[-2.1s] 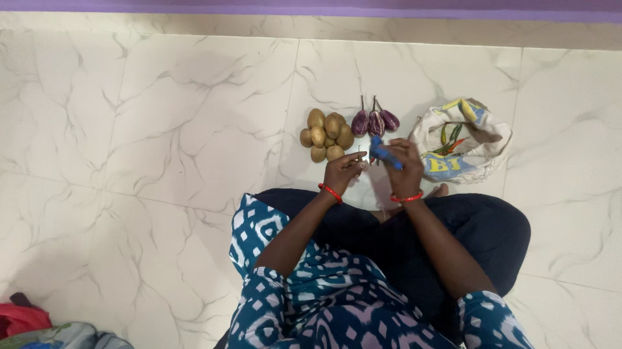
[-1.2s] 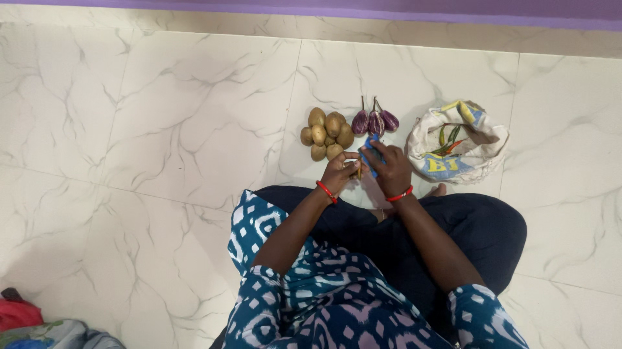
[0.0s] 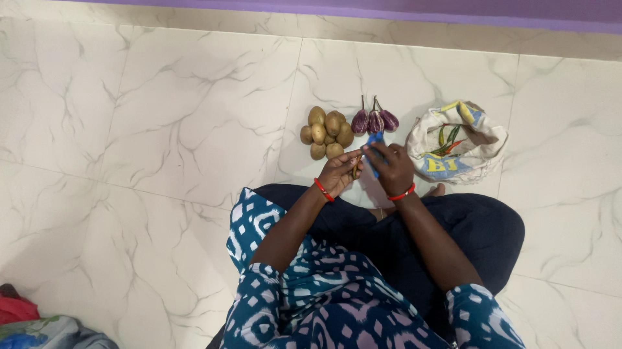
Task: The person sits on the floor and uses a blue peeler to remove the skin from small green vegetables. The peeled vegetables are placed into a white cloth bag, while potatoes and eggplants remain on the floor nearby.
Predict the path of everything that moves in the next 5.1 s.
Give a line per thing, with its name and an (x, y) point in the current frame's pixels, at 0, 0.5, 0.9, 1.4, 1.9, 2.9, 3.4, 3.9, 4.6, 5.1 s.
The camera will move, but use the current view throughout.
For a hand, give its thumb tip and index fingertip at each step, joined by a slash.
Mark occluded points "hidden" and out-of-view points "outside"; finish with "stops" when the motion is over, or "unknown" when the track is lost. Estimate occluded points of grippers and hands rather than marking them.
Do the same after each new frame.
left hand: (353, 160)/(363, 152) (355, 160)/(362, 153) (358, 165)/(358, 150) (358, 163)/(357, 150) (353, 156)/(350, 150) (344, 153)/(338, 152) (347, 156)/(346, 154) (348, 156)/(347, 156) (357, 158)/(359, 153) (361, 162)/(359, 153)
right hand: (372, 159)/(364, 148) (381, 156)/(372, 143) (372, 164)/(360, 152) (377, 159)/(370, 141) (374, 152)/(376, 148) (361, 177)/(364, 169) (376, 155)/(381, 148) (376, 156)/(377, 149) (380, 154)/(381, 145) (377, 161)/(378, 140)

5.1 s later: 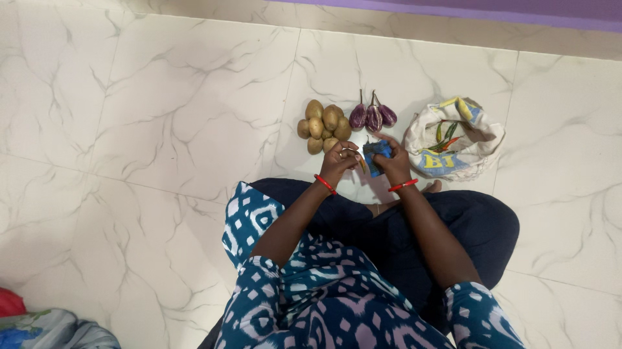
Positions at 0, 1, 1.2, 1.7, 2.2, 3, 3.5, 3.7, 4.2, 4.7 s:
blue checked cloth: (376, 155) (373, 166) (377, 162) (368, 165) (369, 166) (365, 163) (372, 166) (373, 164) (361, 166) (373, 163)
small orange chili: (363, 166) (361, 159) (367, 159) (358, 156) (356, 157) (354, 155) (355, 156) (354, 154) (353, 157) (358, 155)
left hand: (358, 158)/(357, 148) (351, 153)/(354, 149) (352, 153)/(355, 152) (360, 158)/(358, 154) (351, 148)/(355, 147) (354, 153)/(350, 152) (347, 149)/(347, 147) (346, 150)/(350, 146) (354, 157)/(349, 156) (352, 155)/(355, 150)
right hand: (374, 157)/(376, 136) (363, 155)/(357, 162) (376, 146)/(370, 149) (360, 163)/(358, 154) (359, 156)/(358, 163) (356, 161)/(354, 150) (361, 161)/(360, 154) (362, 158)/(363, 156) (355, 164)/(352, 150) (361, 159)/(362, 157)

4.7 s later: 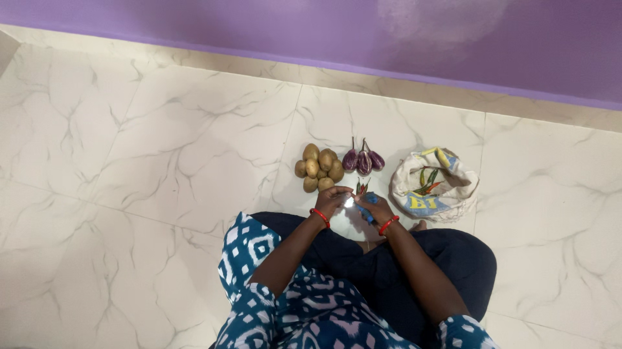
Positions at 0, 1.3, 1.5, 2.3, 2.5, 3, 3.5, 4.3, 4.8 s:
blue checked cloth: (367, 205) (361, 208) (357, 210) (364, 203) (364, 202) (372, 199) (372, 202) (504, 193) (530, 203)
small orange chili: (354, 196) (353, 199) (351, 200) (348, 197) (355, 209) (357, 204) (359, 205) (355, 196) (357, 196)
left hand: (348, 195)/(351, 191) (350, 195)/(356, 193) (349, 194)/(353, 192) (342, 187)/(346, 189) (357, 202)/(358, 202) (359, 204)/(360, 202) (360, 205)/(356, 203) (357, 195)/(357, 192) (362, 193)/(363, 191)
right hand: (357, 199)/(357, 199) (355, 198)/(351, 198) (355, 204)/(350, 201) (359, 192)/(356, 191) (359, 192)/(354, 191) (367, 188)/(366, 187) (360, 198)/(366, 197) (499, 179)/(502, 176) (541, 192)/(537, 187)

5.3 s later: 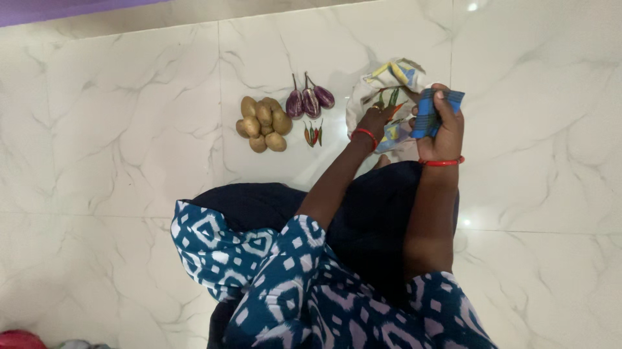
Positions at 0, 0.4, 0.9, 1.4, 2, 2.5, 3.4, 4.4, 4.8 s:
blue checked cloth: (434, 111) (430, 106) (413, 104) (336, 136) (324, 155) (305, 163) (297, 163) (286, 171) (310, 161)
yellow-green chili: (381, 100) (389, 100) (388, 93) hidden hidden hidden (284, 158) (286, 164) (286, 156)
left hand: (387, 119)/(395, 110) (392, 117)/(389, 115) (378, 111)/(375, 96) (307, 170)/(308, 143) outside outside (269, 166)/(269, 158) (271, 161)/(267, 157) (273, 165)/(274, 153)
right hand: (440, 94)/(436, 87) (435, 88)/(430, 82) (414, 92)/(420, 79) (333, 131)/(330, 125) (319, 143)/(315, 139) (300, 158)/(294, 157) (294, 154)/(294, 142) (284, 173)/(276, 155) (295, 157)/(298, 152)

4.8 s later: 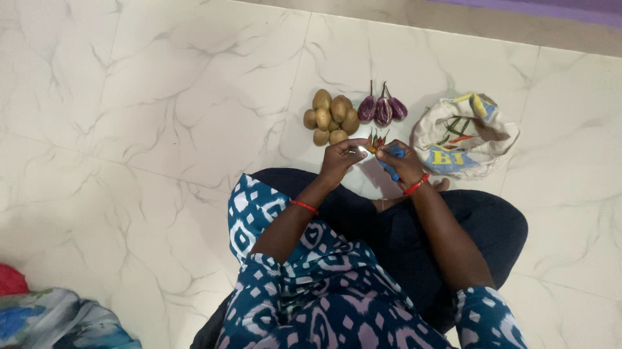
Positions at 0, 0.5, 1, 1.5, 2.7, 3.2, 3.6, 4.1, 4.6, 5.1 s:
blue checked cloth: (392, 161) (379, 159) (383, 162) (381, 152) (389, 157) (399, 150) (384, 160) (392, 157) (386, 150) (369, 159)
yellow-green chili: (374, 150) (371, 153) (370, 151) (369, 152) (374, 155) (373, 154) (370, 157) (373, 155) (368, 158) (362, 155)
right hand: (378, 154)/(380, 151) (375, 157)/(370, 140) (371, 155)/(372, 156) (379, 147)/(376, 136) (376, 155)/(377, 149) (392, 142)/(392, 134) (370, 158)/(372, 152) (379, 153)/(379, 147) (384, 145)/(394, 125) (364, 157)/(361, 142)

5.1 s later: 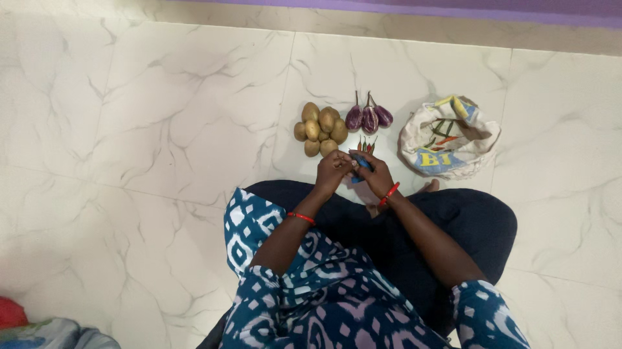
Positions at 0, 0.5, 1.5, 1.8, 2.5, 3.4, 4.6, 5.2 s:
left hand: (354, 163)/(350, 160) (346, 154)/(349, 149) (354, 161)/(351, 159) (352, 160)/(348, 156) (344, 153)/(347, 152) (351, 159)/(349, 156) stops
right hand: (355, 167)/(351, 153) (354, 163)/(355, 162) (358, 164)/(353, 155) (355, 167)/(349, 157) (362, 155)/(359, 161) (351, 167)/(348, 152) (365, 147)/(358, 151) (353, 165)/(348, 158)

